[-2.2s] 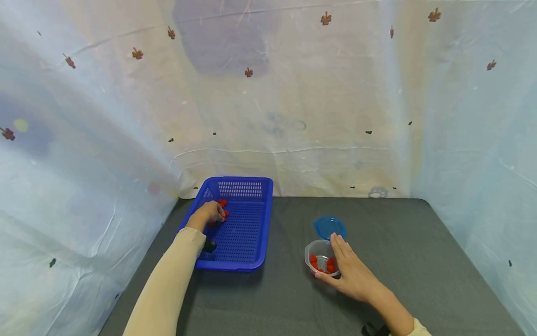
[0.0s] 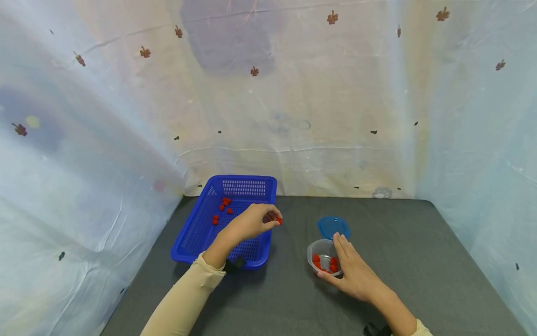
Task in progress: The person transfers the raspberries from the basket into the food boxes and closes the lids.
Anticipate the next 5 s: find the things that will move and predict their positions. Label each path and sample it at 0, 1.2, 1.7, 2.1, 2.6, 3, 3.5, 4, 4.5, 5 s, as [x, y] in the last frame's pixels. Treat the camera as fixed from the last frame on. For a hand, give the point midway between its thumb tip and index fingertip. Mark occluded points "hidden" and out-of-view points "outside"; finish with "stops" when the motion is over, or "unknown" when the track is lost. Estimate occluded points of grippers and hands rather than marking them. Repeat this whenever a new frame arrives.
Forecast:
red raspberry: [279, 221] [312, 245] [323, 265] stops
left hand: [277, 224] [309, 247] [318, 252] [310, 242] [287, 218] [273, 206] [256, 198] [243, 199] [235, 200] [226, 208]

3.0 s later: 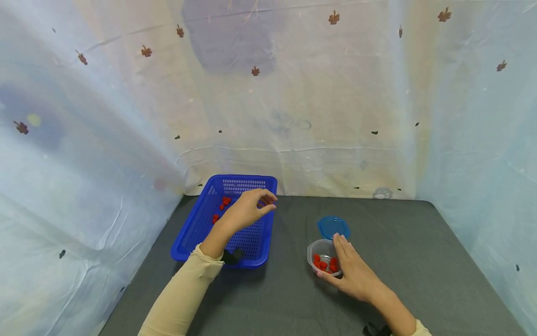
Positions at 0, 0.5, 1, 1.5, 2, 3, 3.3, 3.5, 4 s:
left hand: [273, 206] [256, 198] [243, 198] [235, 200] [226, 207] [225, 214] [225, 215] [225, 217] [236, 211]

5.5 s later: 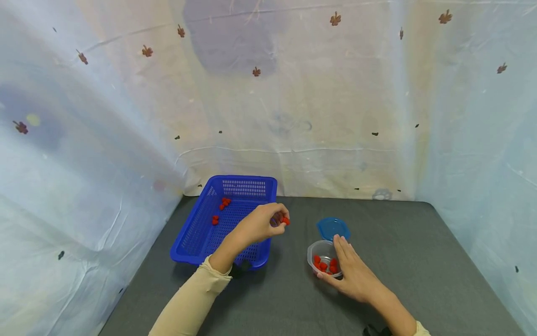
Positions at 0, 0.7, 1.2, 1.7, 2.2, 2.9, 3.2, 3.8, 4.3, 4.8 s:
red raspberry: [286, 221] [308, 241] [316, 249] [318, 260] [318, 260] [318, 260] [318, 260] [318, 260] hidden hidden
left hand: [283, 225] [305, 245] [313, 253] [316, 256] [304, 243] [258, 210] [244, 206] [221, 210] [214, 217] [211, 219]

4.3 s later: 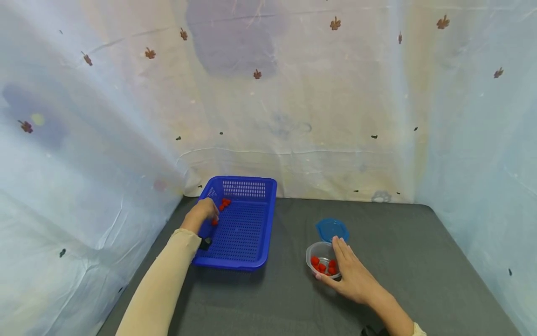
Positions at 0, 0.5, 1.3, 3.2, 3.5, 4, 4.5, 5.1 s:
red raspberry: [215, 223] [215, 223] [215, 224] [225, 228] [234, 224] [246, 218] [264, 218] [296, 237]
left hand: [214, 218] [211, 220] [208, 223] [217, 229] [227, 225] [242, 220] [262, 222] [295, 241]

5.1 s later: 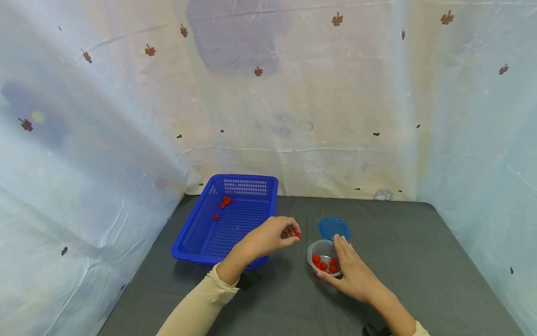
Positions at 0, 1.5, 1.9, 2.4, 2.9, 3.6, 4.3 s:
red raspberry: [298, 235] [317, 259] hidden hidden hidden hidden hidden
left hand: [296, 240] [306, 243] [284, 225] [255, 207] [230, 203] [215, 211] [212, 209]

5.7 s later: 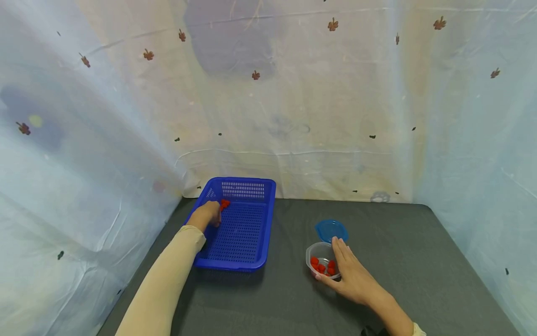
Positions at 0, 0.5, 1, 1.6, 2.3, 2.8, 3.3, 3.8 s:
red raspberry: [218, 223] [227, 221] [240, 216] [260, 211] [290, 228] [310, 244] [322, 261] [321, 262]
left hand: [214, 225] [223, 223] [238, 217] [258, 214] [288, 232] [309, 248] [321, 253] [299, 231]

